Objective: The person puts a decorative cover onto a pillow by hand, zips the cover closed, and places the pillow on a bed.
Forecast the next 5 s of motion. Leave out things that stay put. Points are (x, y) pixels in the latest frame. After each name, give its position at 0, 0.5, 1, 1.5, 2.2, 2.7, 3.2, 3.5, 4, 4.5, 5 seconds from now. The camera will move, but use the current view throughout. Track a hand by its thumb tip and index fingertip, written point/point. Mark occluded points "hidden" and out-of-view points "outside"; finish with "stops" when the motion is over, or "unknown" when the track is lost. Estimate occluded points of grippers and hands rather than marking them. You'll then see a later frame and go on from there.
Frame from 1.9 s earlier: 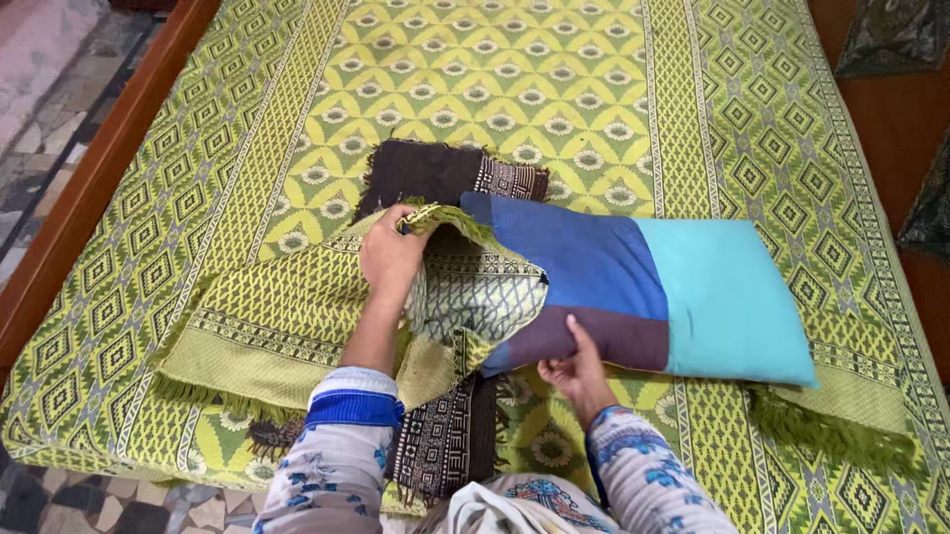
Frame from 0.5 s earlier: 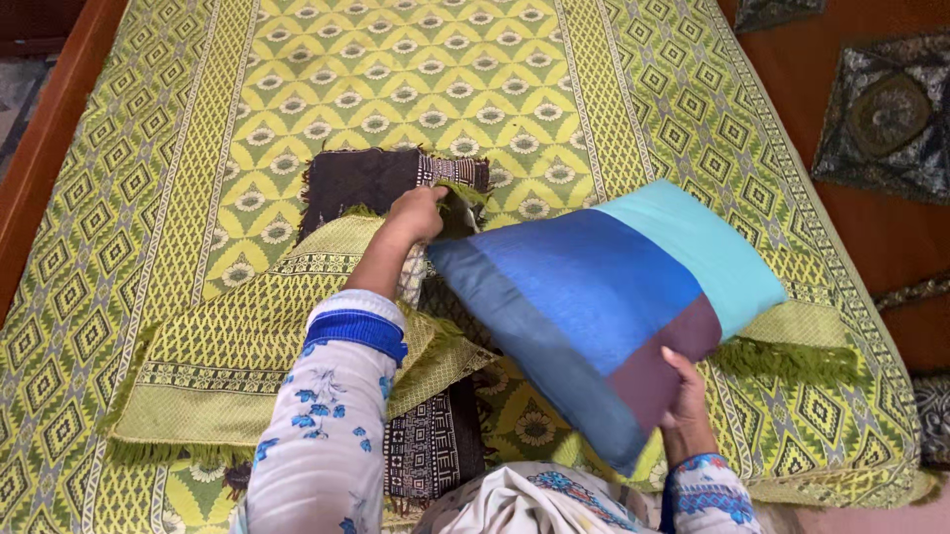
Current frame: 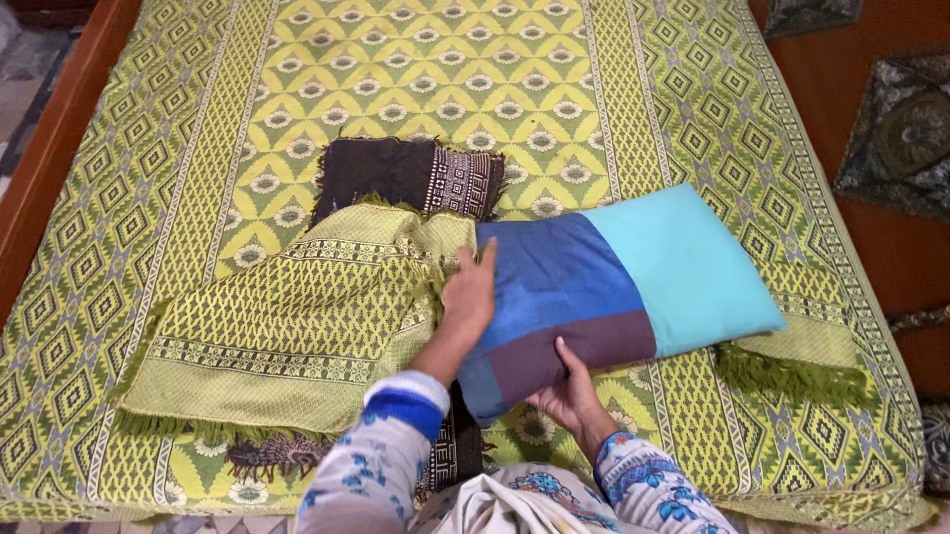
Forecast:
blue and turquoise pillow: (616, 294) (614, 278) (624, 284) (633, 283) (623, 278) (630, 286) (660, 315) (624, 313) (609, 319) (598, 301) (661, 339)
green fringed pillow cover: (304, 319) (309, 325) (317, 335) (364, 333) (382, 327) (392, 326) (414, 339) (395, 335) (388, 330) (390, 315) (393, 344)
left hand: (472, 288)/(481, 243) (429, 347)/(416, 349) (422, 367)/(402, 362) (492, 363)/(484, 339) (553, 346)/(511, 321) (568, 385)/(518, 340) (601, 353)/(569, 310) (534, 343)/(505, 319) (516, 337)/(504, 299) (519, 325)/(502, 275) (508, 266)/(501, 233)
right hand: (560, 339)/(532, 342) (570, 302)/(553, 303) (570, 298)/(551, 306) (538, 323)/(530, 329) (538, 362)/(547, 379) (582, 361)/(562, 320) (571, 343)/(567, 295) (558, 402)/(540, 372) (534, 280)/(534, 248) (520, 252)/(525, 231) (547, 323)/(553, 273)

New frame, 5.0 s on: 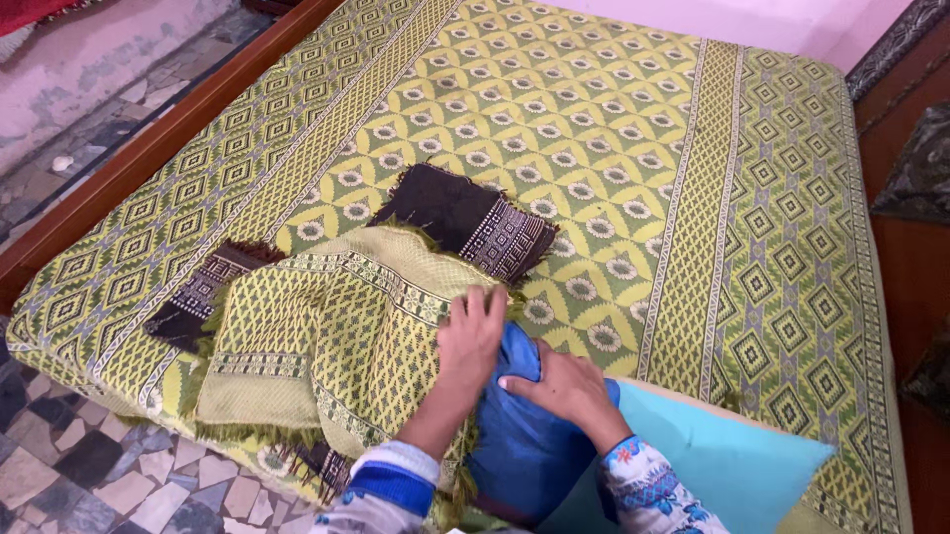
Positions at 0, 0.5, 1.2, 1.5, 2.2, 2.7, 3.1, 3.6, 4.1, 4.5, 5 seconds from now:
blue and turquoise pillow: (609, 452) (621, 513) (613, 462) (601, 452) (615, 450) (581, 438) (568, 450) (562, 529) (540, 477) (504, 442) (499, 449)
green fringed pillow cover: (356, 341) (352, 361) (396, 385) (387, 363) (375, 341) (532, 233) (510, 248) (549, 336) (549, 288) (486, 282) (481, 292)
left hand: (490, 318)/(494, 285) (517, 346)/(515, 339) (580, 466)/(582, 444) (502, 473)/(479, 457) (513, 394)/(478, 358) (591, 299)/(589, 242) (541, 291)/(554, 250) (619, 489)/(641, 466) (508, 394)/(532, 369) (421, 376)/(419, 352) (403, 387)/(393, 351)
right hand: (502, 385)/(533, 344) (488, 444)/(512, 408) (537, 434)/(556, 399) (510, 479)/(536, 426) (557, 421)/(573, 379) (606, 398)/(624, 348) (572, 406)/(583, 355) (549, 406)/(551, 392) (501, 400)/(507, 389) (489, 393)/(503, 365) (504, 365)/(500, 354)

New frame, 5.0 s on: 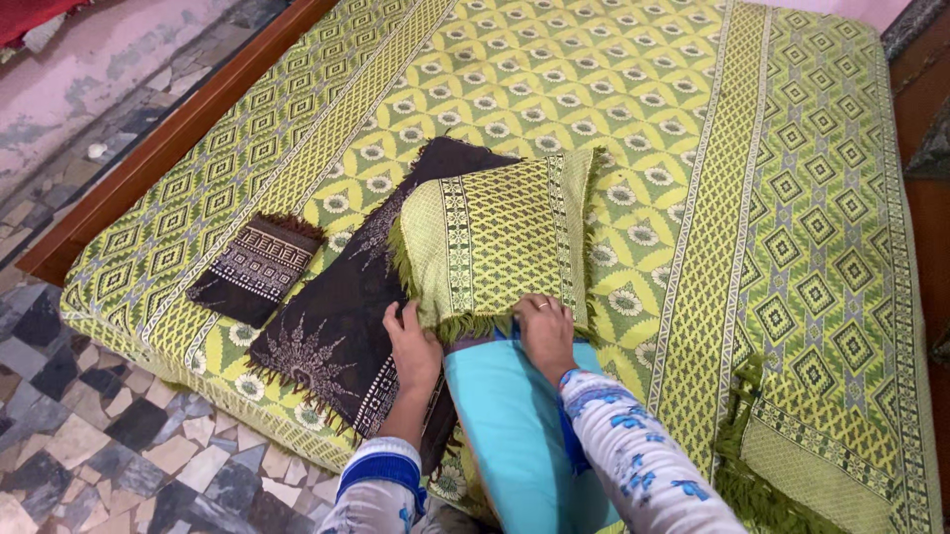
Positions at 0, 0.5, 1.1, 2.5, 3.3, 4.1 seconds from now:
blue and turquoise pillow: (517, 393) (529, 421) (527, 398) (545, 397) (562, 398) (570, 458)
green fringed pillow cover: (497, 245) (509, 275) (489, 272) (568, 216) (557, 226) (567, 276)
left hand: (425, 335)/(414, 300) (460, 373)/(460, 363) (457, 374)/(437, 360) (502, 311)/(515, 291) (543, 337)/(525, 318) (555, 400)/(554, 390)
right hand: (521, 316)/(517, 306) (583, 370)/(578, 350) (582, 347)/(598, 339) (560, 316)/(578, 292) (579, 315)/(572, 300) (613, 419)/(625, 410)

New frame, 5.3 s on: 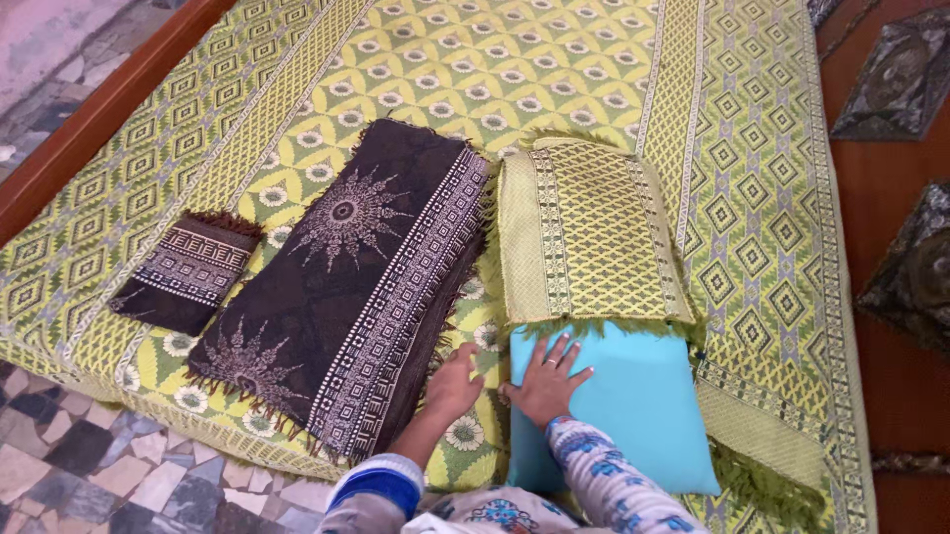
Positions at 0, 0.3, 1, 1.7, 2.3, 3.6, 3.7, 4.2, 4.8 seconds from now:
blue and turquoise pillow: (606, 371) (618, 370) (524, 351) (530, 383) (523, 372) (550, 426) (549, 425) (586, 445) (567, 384)
green fringed pillow cover: (586, 237) (590, 232) (505, 174) (541, 223) (536, 233) (476, 255) (479, 254) (511, 255) (469, 226)
left hand: (481, 377)/(473, 350) (473, 372)/(467, 354) (526, 261)/(537, 218) (512, 349)/(529, 317) (466, 325)/(464, 305) (504, 385)/(488, 355) (509, 382)/(486, 346) (561, 424)/(579, 384) (496, 299)/(507, 296)
right hand: (506, 387)/(547, 340) (549, 354)/(562, 326) (549, 349)/(549, 307) (577, 327)/(568, 319) (598, 338)/(607, 351) (581, 381)/(581, 383) (587, 379)/(582, 369) (622, 389)/(602, 328) (491, 361)/(496, 325)

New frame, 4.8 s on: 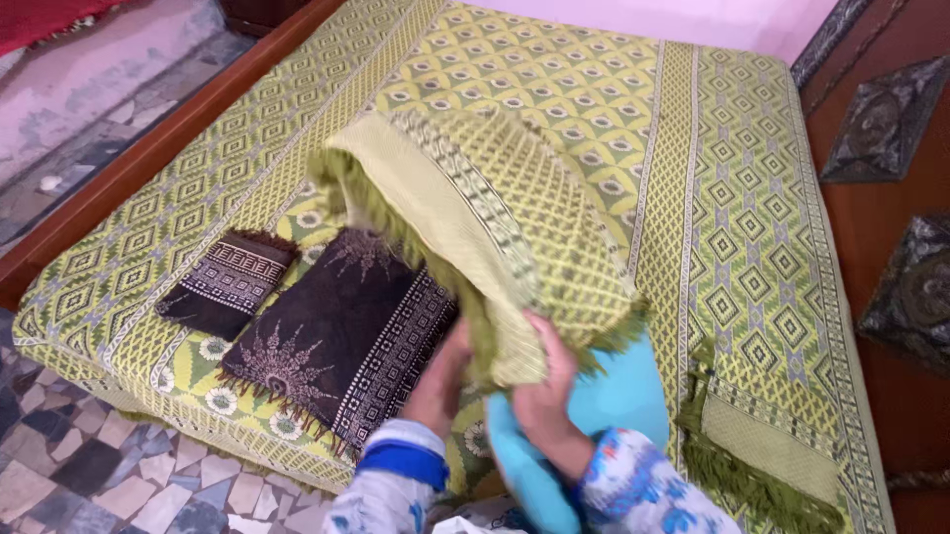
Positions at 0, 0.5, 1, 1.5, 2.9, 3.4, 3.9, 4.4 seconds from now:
blue and turquoise pillow: (579, 386) (482, 395) (492, 398) (517, 352) (477, 367) (497, 388) (564, 391) (558, 408)
green fringed pillow cover: (490, 237) (491, 255) (483, 273) (526, 196) (475, 210) (492, 240) (558, 267) (560, 276)
left hand: (510, 311)/(520, 310) (406, 333)/(399, 322) (477, 396)/(462, 344) (479, 321)/(472, 269) (454, 351)/(443, 348) (439, 357)/(437, 351) (476, 378)/(464, 353) (494, 363)/(476, 369)
right hand: (512, 350)/(518, 315) (531, 351)/(534, 326) (562, 359)/(560, 361) (537, 315)/(557, 282) (494, 346)/(499, 333) (517, 384)/(526, 371) (644, 393)/(669, 366) (532, 399)/(536, 353)

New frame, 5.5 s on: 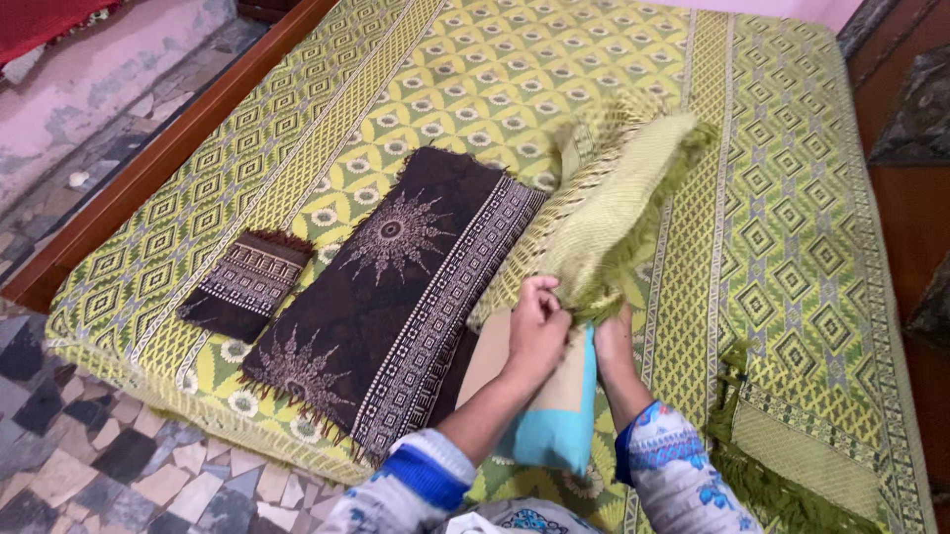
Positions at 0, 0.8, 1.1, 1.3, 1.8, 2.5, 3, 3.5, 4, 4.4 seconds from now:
blue and turquoise pillow: (542, 386) (529, 400) (551, 446) (537, 466) (515, 440) (518, 371) (641, 344) (561, 356) (526, 372) (550, 425)
green fringed pillow cover: (601, 215) (530, 237) (538, 255) (522, 252) (531, 267) (549, 257) (652, 190) (595, 190) (558, 202) (574, 219)
left hand: (563, 319)/(554, 293) (490, 361)/(511, 352) (520, 459)/(530, 436) (521, 455)/(525, 418) (531, 399)/(527, 365) (466, 346)/(457, 317) (387, 306)/(377, 286) (542, 305)/(561, 261) (540, 275)/(550, 259) (611, 333)/(615, 323)
right hand: (598, 300)/(592, 289) (554, 340)/(546, 338) (589, 361)/(578, 348) (581, 403)/(578, 398) (527, 382)/(525, 367) (633, 375)/(621, 394) (672, 207)/(686, 172) (568, 306)/(583, 254) (533, 333)/(546, 302) (552, 338)/(555, 321)

